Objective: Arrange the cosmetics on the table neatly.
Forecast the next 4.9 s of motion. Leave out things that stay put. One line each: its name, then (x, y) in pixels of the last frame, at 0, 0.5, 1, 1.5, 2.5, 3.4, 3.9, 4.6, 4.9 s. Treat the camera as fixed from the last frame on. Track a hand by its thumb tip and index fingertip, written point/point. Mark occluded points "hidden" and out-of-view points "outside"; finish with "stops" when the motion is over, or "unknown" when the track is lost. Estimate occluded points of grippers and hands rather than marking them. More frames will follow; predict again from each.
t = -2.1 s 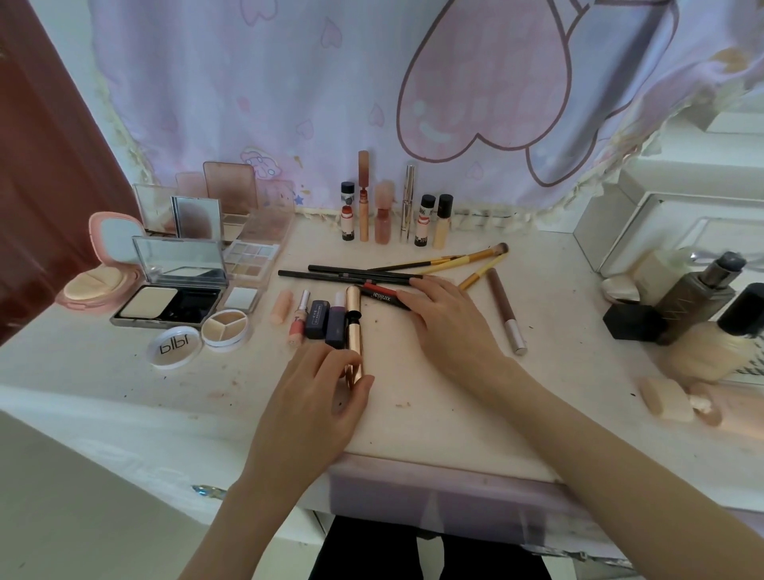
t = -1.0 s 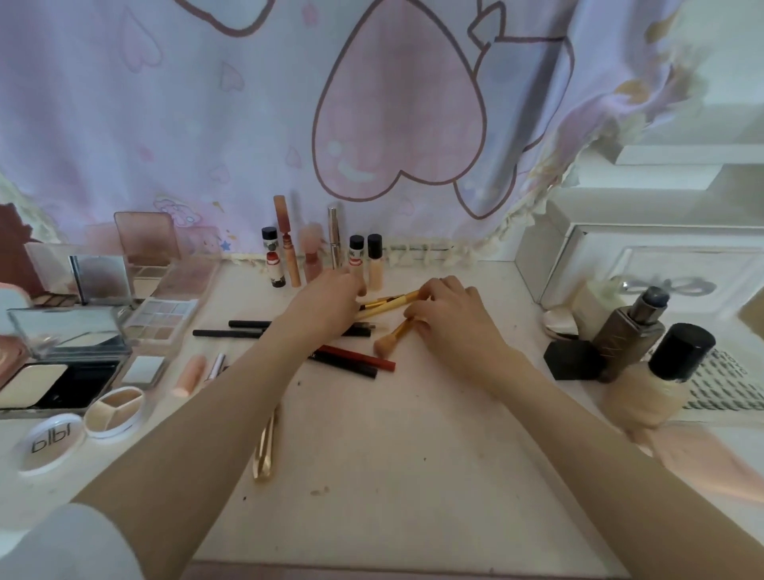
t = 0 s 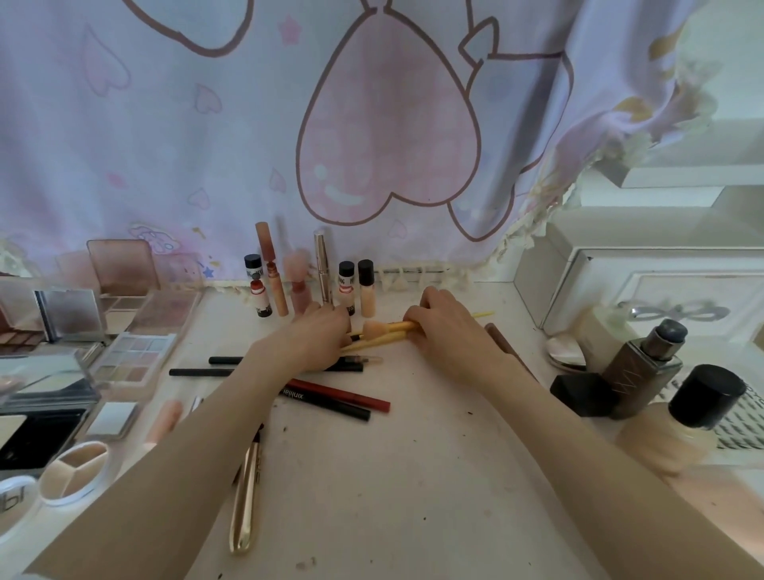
bunch of yellow-handled makeup brushes: (392, 332) (373, 309) (354, 288) (436, 325) (455, 343) (186, 310) (203, 312) (207, 314) (196, 325)
left hand: (347, 332)/(342, 322) (342, 305)/(348, 310) (318, 325)/(338, 339) (396, 380)/(404, 371) (437, 421)/(445, 427) (55, 368)/(84, 358) (35, 372)/(55, 342) (43, 367)/(64, 343) (44, 367)/(65, 343)
right hand: (406, 320)/(400, 317) (392, 304)/(388, 297) (401, 257)/(375, 295) (413, 299)/(395, 333) (418, 336)/(411, 338) (162, 315)/(171, 318) (199, 316)/(192, 311) (196, 319)/(193, 313) (182, 322)/(188, 317)

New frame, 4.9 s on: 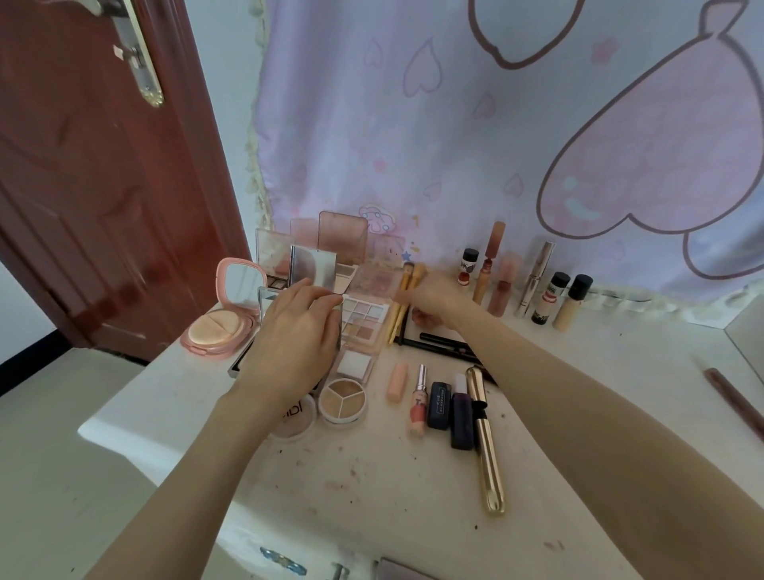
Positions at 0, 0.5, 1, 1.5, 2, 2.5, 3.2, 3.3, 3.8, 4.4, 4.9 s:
brown lip gloss with silver cap: (743, 409) (743, 409) (743, 409) (743, 409) (743, 409) (716, 378) (698, 434) (699, 425) (711, 411) (712, 407) (709, 402)
left hand: (329, 311)/(335, 295) (331, 319)/(337, 298) (337, 317)/(339, 296) (339, 319)/(341, 297) (514, 371)/(519, 322) (691, 461)/(694, 421) (660, 441)/(652, 422) (657, 438)/(649, 413) (671, 417)/(660, 422) (694, 431)/(659, 419) (685, 427)/(665, 414)
right hand: (396, 296)/(403, 293) (423, 344)/(407, 330) (434, 333)/(422, 319) (423, 339)/(411, 325) (586, 364)/(575, 337) (740, 409)/(715, 366) (744, 407)/(723, 425) outside/(752, 429) (763, 380)/(758, 380) (740, 367)/(758, 364) (734, 351)/(758, 374)

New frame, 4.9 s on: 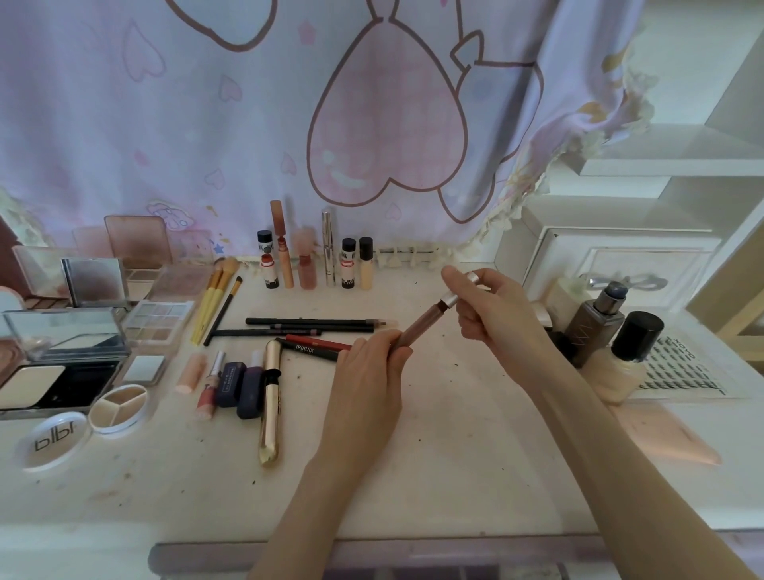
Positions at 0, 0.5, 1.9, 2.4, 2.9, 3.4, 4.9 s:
brown lip gloss with silver cap: (429, 319) (427, 314) (380, 238) stops
long black pencil with clear cap: (327, 322) (327, 322) (327, 322) (327, 322) (327, 322) (327, 322) (419, 310)
left hand: (409, 343)/(411, 338) (400, 341)/(408, 336) (405, 357)/(392, 317) (404, 358)/(391, 317) (404, 357)/(387, 312) (399, 357)/(381, 314) (379, 229)/(396, 218)
right hand: (440, 275)/(456, 289) (463, 266)/(462, 269) (381, 255)/(383, 250) (378, 262)/(383, 256) (379, 273)/(378, 268) (399, 289)/(393, 285) (405, 318)/(383, 339)

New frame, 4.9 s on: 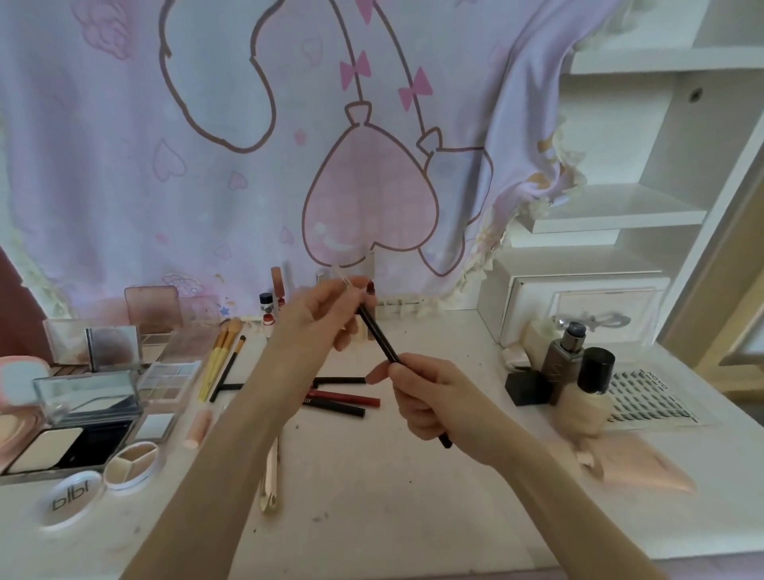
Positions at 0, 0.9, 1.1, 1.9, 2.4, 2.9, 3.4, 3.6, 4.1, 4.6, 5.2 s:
long black pencil with clear cap: (390, 356) (440, 356) (445, 356) (422, 359) (415, 356) stops
red eyeliner pen: (339, 397) (339, 397) (339, 397) (339, 397) (339, 397) (341, 366) (401, 362) (379, 367) (441, 376) (452, 358) (439, 355)
left hand: (359, 290)/(373, 280) (405, 336)/(405, 348) (412, 341)/(416, 351) (394, 342)/(392, 328) (302, 358)/(317, 344) (303, 365)/(311, 333) (366, 362)/(379, 348) (356, 355)/(384, 329) (321, 322)/(337, 336) (403, 336)/(399, 339) (433, 331)/(427, 337)
right hand: (386, 364)/(367, 384) (444, 357)/(436, 354) (444, 350)/(441, 350) (426, 351)/(416, 342) (359, 379)/(356, 373) (369, 367)/(363, 369) (397, 339)/(389, 358) (379, 369)/(369, 396) (409, 371)/(399, 382) (443, 345)/(443, 349) (445, 337)/(439, 343)

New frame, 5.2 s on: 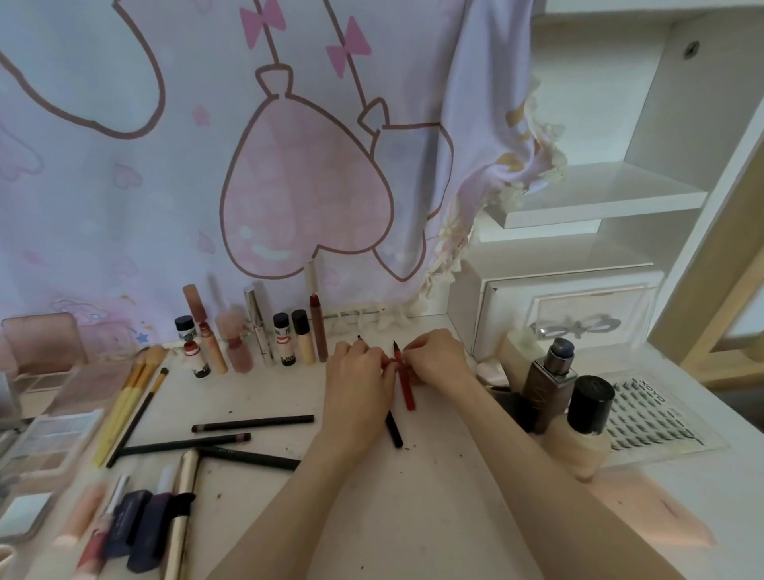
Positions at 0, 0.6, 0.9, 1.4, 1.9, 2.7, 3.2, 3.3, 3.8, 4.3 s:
red eyeliner pen: (403, 378) (384, 392) (368, 398) stops
slim black pencil with pink band: (253, 422) (253, 422) (253, 422) (212, 433) (182, 450) (180, 569) (223, 566) (280, 551) (416, 416) (410, 377)
left hand: (394, 351)/(388, 357) (323, 378)/(335, 354) (215, 406)/(241, 388) (181, 420)/(189, 375) (207, 412)/(218, 404) (271, 420)/(292, 416) (286, 435)/(301, 437) (248, 416)/(263, 419) (315, 381)/(317, 372) (393, 357)/(383, 368)
right hand: (410, 354)/(404, 361) (389, 354)/(377, 360) (288, 414)/(291, 398) (299, 399)/(296, 399) (333, 378)/(341, 375) (290, 451)/(295, 471) (304, 459)/(313, 465) (335, 450)/(340, 450) (417, 379)/(415, 368) (411, 357)/(422, 362)

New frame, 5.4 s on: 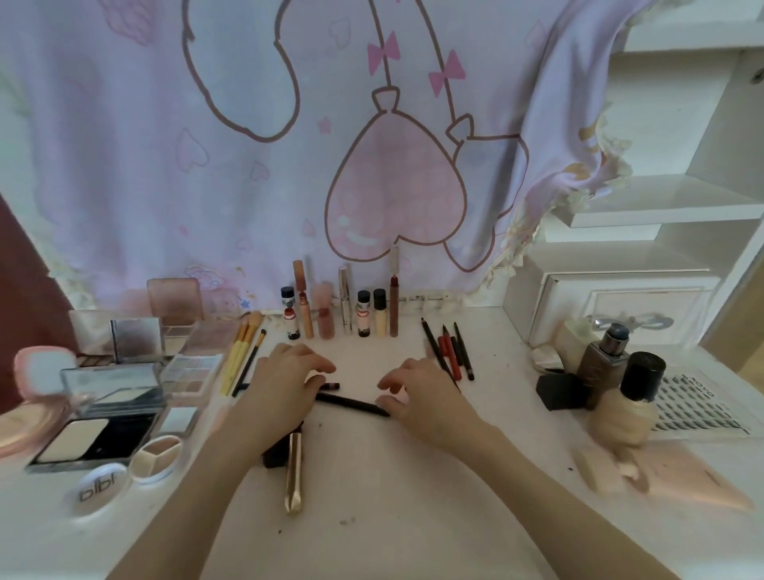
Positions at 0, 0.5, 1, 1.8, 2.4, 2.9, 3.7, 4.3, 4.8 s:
black eyeliner pen with white lettering: (347, 403) (352, 383) (381, 368) (419, 378) (387, 401) (483, 355) (476, 347) stops
slim black pencil with pink band: (327, 386) (327, 386) (327, 386) (327, 386) (327, 386) (327, 386) (327, 386) (327, 386) (280, 388)
left hand: (323, 364)/(337, 356) (300, 376)/(304, 332) (351, 375)/(353, 380) (387, 390)/(388, 396) (367, 386)/(383, 386) (421, 345)/(413, 349) (473, 334)/(468, 338) (402, 351)/(406, 334) (247, 368)/(263, 354)
right hand: (374, 389)/(374, 375) (382, 380)/(381, 382) (417, 355)/(408, 355) (416, 358)/(402, 374) (381, 403)/(387, 411) (481, 362)/(473, 341) (494, 341)/(480, 343) (432, 341)/(425, 335) (319, 377)/(318, 373)

